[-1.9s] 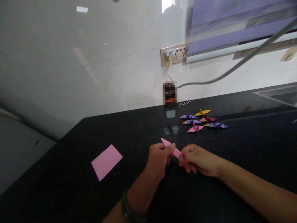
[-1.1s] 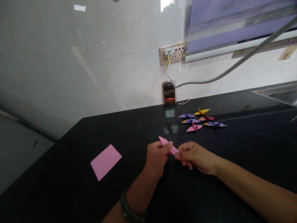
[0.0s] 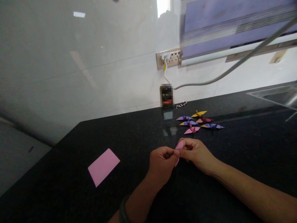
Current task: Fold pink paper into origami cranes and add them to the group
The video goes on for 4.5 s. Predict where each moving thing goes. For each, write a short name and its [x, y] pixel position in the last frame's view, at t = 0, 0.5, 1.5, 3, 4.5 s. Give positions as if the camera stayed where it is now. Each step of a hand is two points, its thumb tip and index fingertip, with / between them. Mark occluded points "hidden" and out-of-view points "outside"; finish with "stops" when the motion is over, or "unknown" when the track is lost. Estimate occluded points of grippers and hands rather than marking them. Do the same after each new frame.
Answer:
partly folded pink origami paper: [178, 152] [179, 152] [180, 152] [180, 150] [172, 141]
right hand: [177, 153]/[179, 153] [176, 153]/[180, 155] [177, 150]/[179, 153] [181, 141]/[189, 149] [180, 141]/[176, 142]

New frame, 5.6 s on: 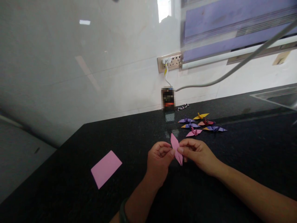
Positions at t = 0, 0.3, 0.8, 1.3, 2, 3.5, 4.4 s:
left hand: [175, 151]/[171, 147] [175, 152]/[170, 145] [175, 151]/[170, 146] [178, 154]/[176, 149] [176, 152]/[175, 149] [178, 153]/[178, 152] [177, 151]/[179, 153]

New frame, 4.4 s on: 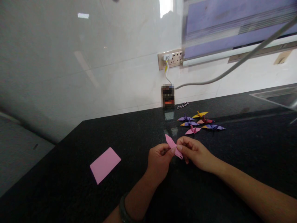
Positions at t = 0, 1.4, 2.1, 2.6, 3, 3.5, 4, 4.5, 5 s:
partly folded pink origami paper: [174, 147] [174, 150] [180, 149] [178, 148] [178, 144] [178, 142] [176, 149] [176, 153] [178, 153]
left hand: [175, 148]/[177, 150] [175, 149]/[175, 156] [179, 154]/[182, 158] [178, 152]/[180, 157] [177, 149]/[180, 156] [173, 146]/[175, 149] [176, 150]/[174, 149] [175, 151]/[172, 150] [174, 149]/[177, 150]
right hand: [177, 147]/[180, 150] [177, 149]/[178, 153] [177, 151]/[180, 154] [178, 147]/[182, 154] [182, 140]/[182, 149] [178, 147]/[180, 150] [178, 150]/[178, 150] [178, 151]/[176, 150] [178, 148]/[178, 149]

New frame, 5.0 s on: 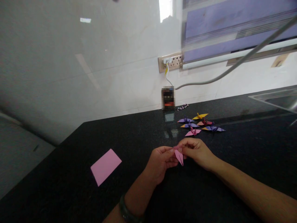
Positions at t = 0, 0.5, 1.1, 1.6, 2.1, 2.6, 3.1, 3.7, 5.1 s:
partly folded pink origami paper: [179, 154] [177, 154] [176, 151] [176, 153] [177, 155] [177, 159] [178, 160] [178, 155] [173, 151]
left hand: [175, 150]/[178, 151] [176, 151]/[176, 151] [175, 151]/[176, 148] [175, 151]/[176, 150] [178, 153]/[178, 154] [174, 153]/[176, 158] [177, 158]/[179, 164] [180, 156]/[184, 163] [172, 147]/[175, 155]
right hand: [178, 150]/[178, 150] [180, 150]/[175, 149] [178, 151]/[174, 150] [179, 149]/[176, 154] [178, 150]/[178, 155] [177, 155]/[179, 160] [175, 152]/[176, 155] [177, 149]/[179, 155] [175, 154]/[181, 160]

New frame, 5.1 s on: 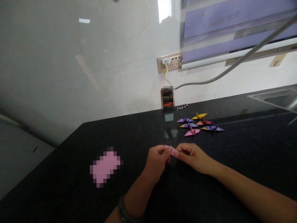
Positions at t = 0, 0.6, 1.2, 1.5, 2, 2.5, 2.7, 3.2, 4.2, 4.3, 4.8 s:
partly folded pink origami paper: [172, 151] [173, 152] [174, 146] [171, 147] [171, 147] [177, 143] [176, 145] [175, 150] [174, 146] [174, 146] [174, 150]
left hand: [172, 147]/[174, 155] [170, 146]/[172, 152] [176, 150]/[175, 149] [170, 146]/[173, 151] [170, 147]/[173, 151] [174, 151]/[176, 150] [175, 154]/[178, 151] [172, 153]/[176, 153] [174, 150]/[170, 145] [175, 151]/[171, 144] [177, 151]/[176, 154]
right hand: [174, 154]/[180, 160] [175, 153]/[182, 162] [177, 147]/[178, 153] [177, 152]/[174, 154] [176, 153]/[175, 156] [179, 148]/[182, 153] [180, 150]/[181, 155] [181, 152]/[175, 144] [178, 150]/[178, 154] [178, 150]/[178, 155] [177, 153]/[181, 157]

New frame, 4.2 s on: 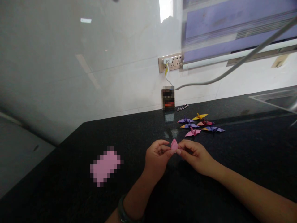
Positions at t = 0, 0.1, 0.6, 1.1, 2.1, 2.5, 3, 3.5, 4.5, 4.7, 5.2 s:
partly folded pink origami paper: [174, 147] [174, 146] [175, 151] [174, 149] [173, 155] [176, 156] [173, 155] [173, 152] [174, 145] stops
left hand: [174, 151]/[170, 145] [175, 151]/[171, 144] [177, 151]/[177, 155] [175, 151]/[175, 155] [172, 148]/[172, 156] [175, 149]/[174, 155] [173, 148]/[172, 156] [174, 149]/[175, 155] [175, 150]/[171, 150] [176, 151]/[173, 151] [177, 152]/[170, 147]
right hand: [178, 150]/[178, 155] [178, 151]/[179, 155] [177, 154]/[181, 158] [175, 155]/[178, 161] [175, 161]/[185, 164] [174, 162]/[180, 166] [173, 158]/[179, 169] [175, 153]/[177, 162] [177, 150]/[179, 148] stops

